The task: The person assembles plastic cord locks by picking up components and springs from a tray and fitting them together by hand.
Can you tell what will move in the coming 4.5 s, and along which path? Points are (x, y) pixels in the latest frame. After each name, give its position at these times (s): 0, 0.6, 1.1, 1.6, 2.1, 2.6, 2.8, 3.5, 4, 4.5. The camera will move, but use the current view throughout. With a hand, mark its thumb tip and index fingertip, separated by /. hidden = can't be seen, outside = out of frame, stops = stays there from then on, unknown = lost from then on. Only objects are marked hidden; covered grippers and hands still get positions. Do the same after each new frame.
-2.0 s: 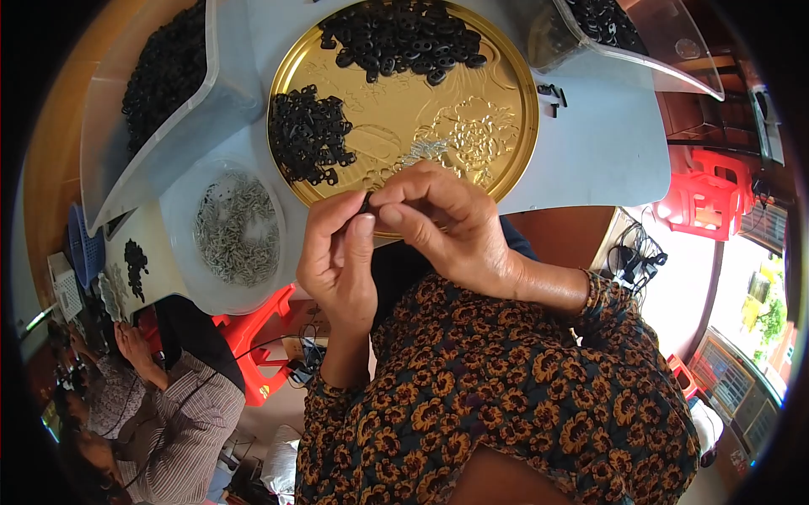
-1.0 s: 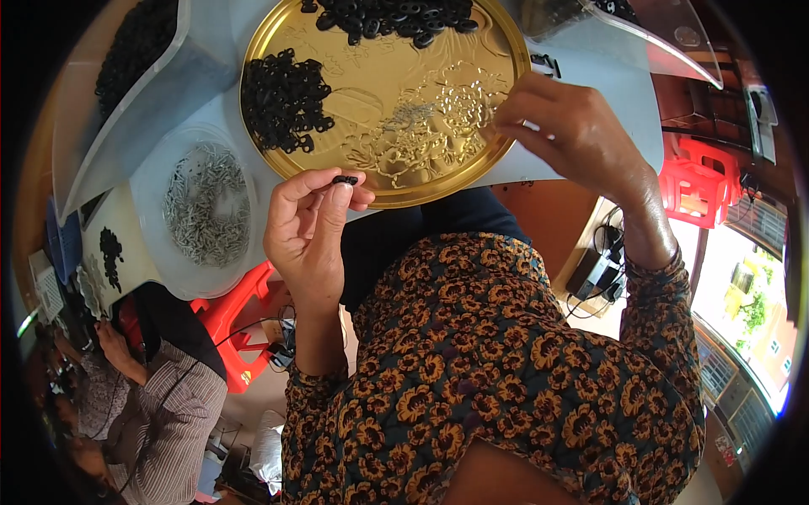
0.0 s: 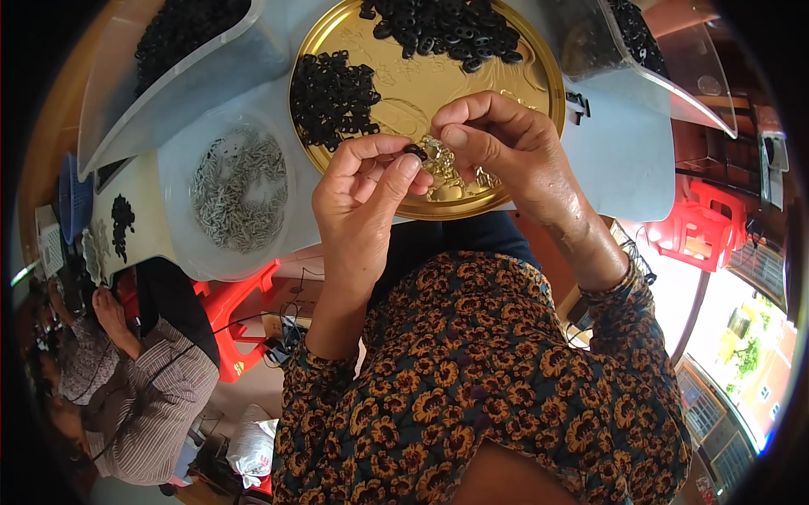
black plastic cord lock body: (415, 151) (418, 146) (415, 145) (416, 145) (416, 145) (416, 143) (417, 143) (418, 143) (421, 141) (425, 138)
right hand: (452, 134)/(438, 123) (443, 131)/(432, 117) (438, 135)/(433, 120) (438, 140)/(435, 112) (438, 139)/(426, 99) (437, 140)/(426, 98) (431, 140)/(422, 103) (439, 141)/(430, 106) (446, 142)/(441, 114) (441, 139)/(437, 106)

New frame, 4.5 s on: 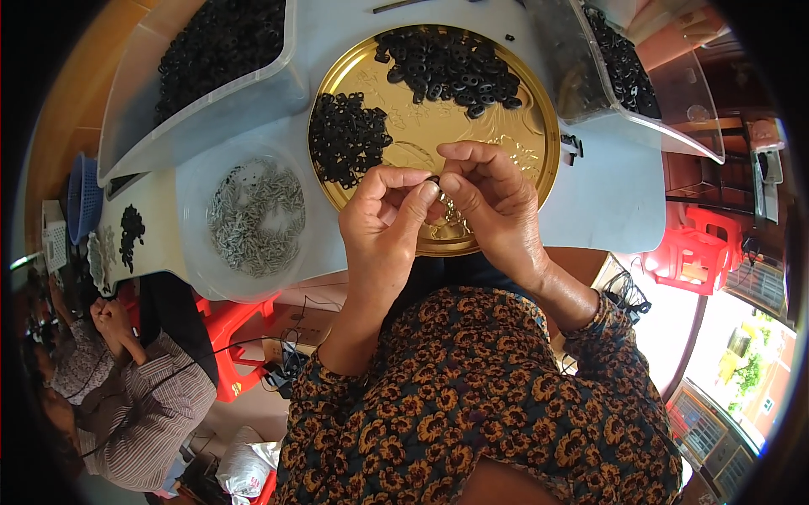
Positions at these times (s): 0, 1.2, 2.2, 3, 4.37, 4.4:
black plastic cord lock body: (432, 182) (422, 181) (414, 178) stops
black oval cord lock cover: hidden (444, 140) (429, 157) (432, 162) (422, 167) (421, 167)
left hand: (430, 187)/(425, 178) (416, 184)/(416, 166) (406, 185)/(404, 165) (408, 179)/(404, 166) stops
right hand: (446, 183)/(443, 153) (461, 136)/(452, 127) (447, 168)/(446, 143) (452, 168)/(434, 154) (439, 174)/(433, 157) (438, 174)/(432, 157)

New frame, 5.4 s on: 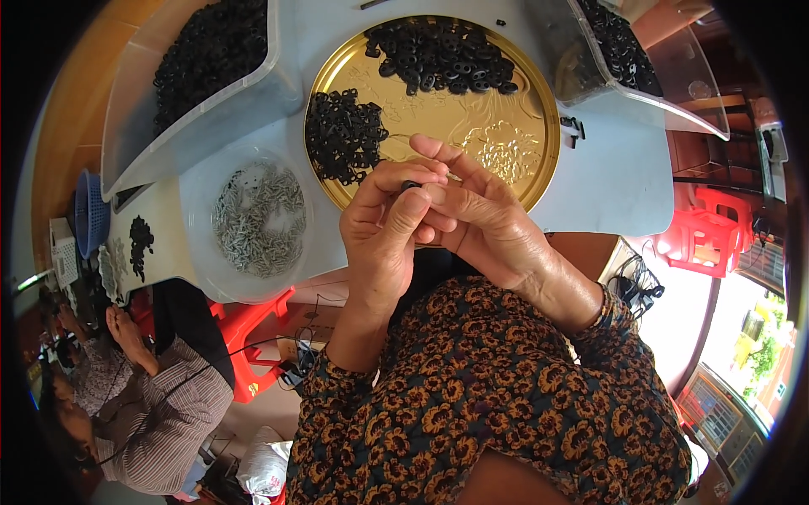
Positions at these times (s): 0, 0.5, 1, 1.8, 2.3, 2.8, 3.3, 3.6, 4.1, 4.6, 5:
black plastic cord lock body: (411, 187) (644, 18) hidden hidden hidden hidden hidden hidden hidden hidden hidden
black oval cord lock cover: (411, 186) (644, 18) hidden hidden hidden hidden hidden hidden hidden hidden hidden
black plastic cord lock body: hidden hidden (414, 88) (415, 119) (416, 143) (427, 181) (455, 223) (449, 230) (406, 236) (392, 222) (396, 219)
left hand: (418, 195)/(426, 173) (402, 194)/(401, 169) (405, 200)/(408, 179) (404, 200)/(409, 179) (402, 178)/(398, 152) (419, 189)/(416, 177) (450, 234)/(445, 224) (440, 239)/(439, 225) (397, 242)/(396, 227) (386, 230)/(387, 216) (389, 226)/(390, 211)
right hand: (443, 182)/(419, 146) (683, 40)/(689, 24) (442, 108)/(425, 85) (423, 114)/(424, 103) (428, 138)/(415, 114) (442, 183)/(427, 171) (469, 230)/(466, 216) (467, 238)/(464, 227) (472, 209)/(471, 195) (491, 203)/(486, 191) (481, 148)/(481, 139)

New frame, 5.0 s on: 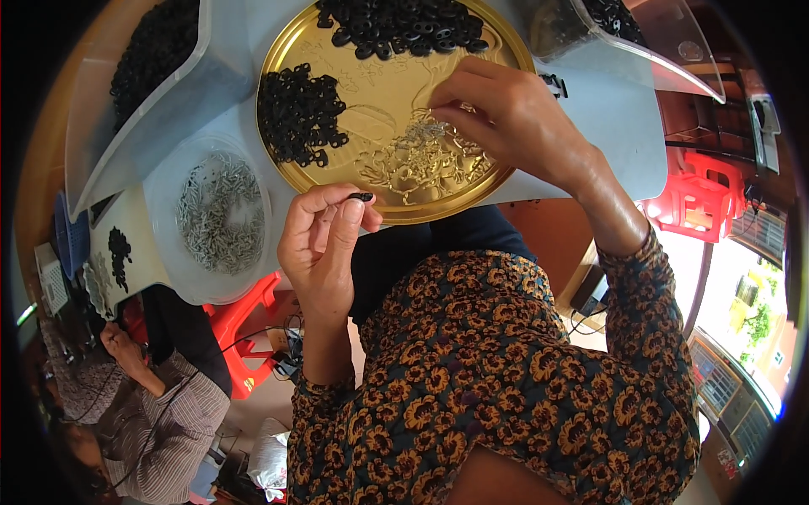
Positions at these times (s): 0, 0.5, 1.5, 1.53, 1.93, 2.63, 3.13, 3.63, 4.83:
black plastic cord lock body: (360, 197) (364, 191) (370, 158) (371, 158) (375, 151) (380, 153) (377, 154) (378, 152) (372, 147)
left hand: (352, 205)/(353, 189) (356, 200)/(353, 186) (360, 164)/(364, 150) (360, 164)/(364, 149) (368, 157)/(367, 142) (374, 158)/(371, 145) (373, 159)/(370, 147) (371, 158)/(369, 145) (368, 154)/(364, 138)
right hand: (451, 111)/(450, 101) (431, 100)/(435, 100) (433, 86)/(431, 80) (434, 85)/(429, 79) (402, 117)/(389, 114) (401, 133)/(385, 115) (395, 141)/(387, 121) (395, 136)/(382, 109) (410, 138)/(397, 112)

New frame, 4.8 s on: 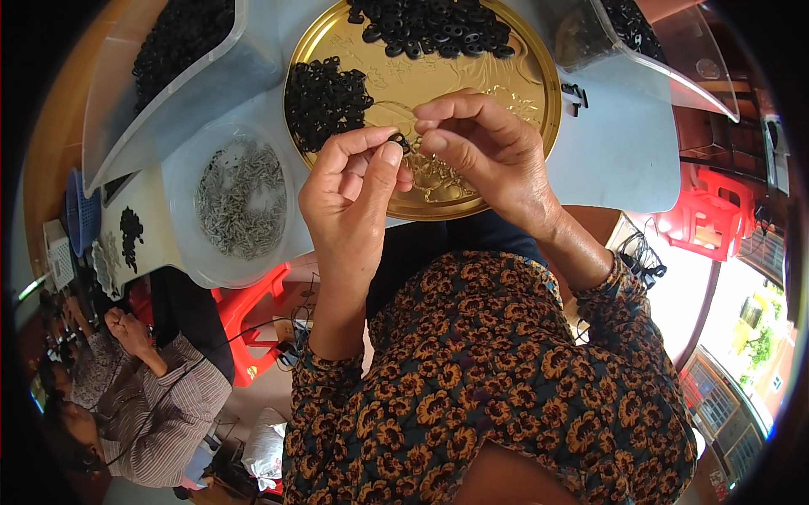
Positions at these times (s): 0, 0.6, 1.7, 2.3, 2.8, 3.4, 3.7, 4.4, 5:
black plastic cord lock body: (398, 143) (398, 146) (399, 142) (404, 143) (405, 140) (405, 143) (407, 139) (414, 138) (418, 140)
left hand: (395, 150)/(391, 133) (395, 154)/(392, 135) (393, 151)/(389, 131) (398, 152)/(394, 132) (399, 146)/(397, 132) (402, 150)/(400, 136) (403, 146)/(401, 133) (411, 146)/(409, 132) (413, 149)/(409, 132)
right hand: (437, 137)/(425, 111) (425, 144)/(408, 120) (429, 131)/(414, 108) (425, 133)/(416, 102) (423, 134)/(416, 110) (425, 143)/(416, 108) (426, 135)/(414, 104) (425, 135)/(417, 109) (437, 134)/(427, 112)

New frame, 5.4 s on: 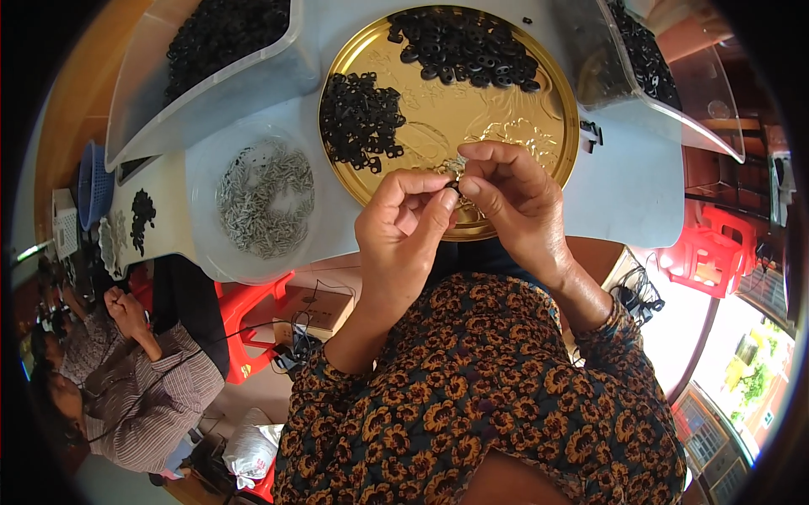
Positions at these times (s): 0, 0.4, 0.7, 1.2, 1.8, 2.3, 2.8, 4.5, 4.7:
black plastic cord lock body: (453, 187) (428, 203) (422, 199) (416, 188) (409, 163) (420, 166) (424, 166) (437, 153) (438, 155)
black oval cord lock cover: hidden hidden hidden (441, 95) (436, 101) (439, 134) (438, 135) (453, 143) (446, 148)
small metal spring: hidden hidden hidden hidden (419, 163) (433, 165) (436, 164) (444, 158) hidden
left hand: (450, 197)/(446, 181) (424, 210)/(421, 196) (418, 207)/(415, 191) (414, 196)/(411, 180) (407, 172)/(404, 152) (415, 173)/(407, 147) (421, 175)/(413, 152) (429, 155)/(427, 145) (433, 161)/(429, 148)
right hand: (467, 186)/(463, 155) (445, 194)/(431, 171) (469, 100)/(464, 87) (470, 100)/(470, 87) (448, 110)/(444, 94) (460, 140)/(443, 117) (455, 139)/(447, 121) (469, 149)/(462, 129) (461, 159)/(453, 140)

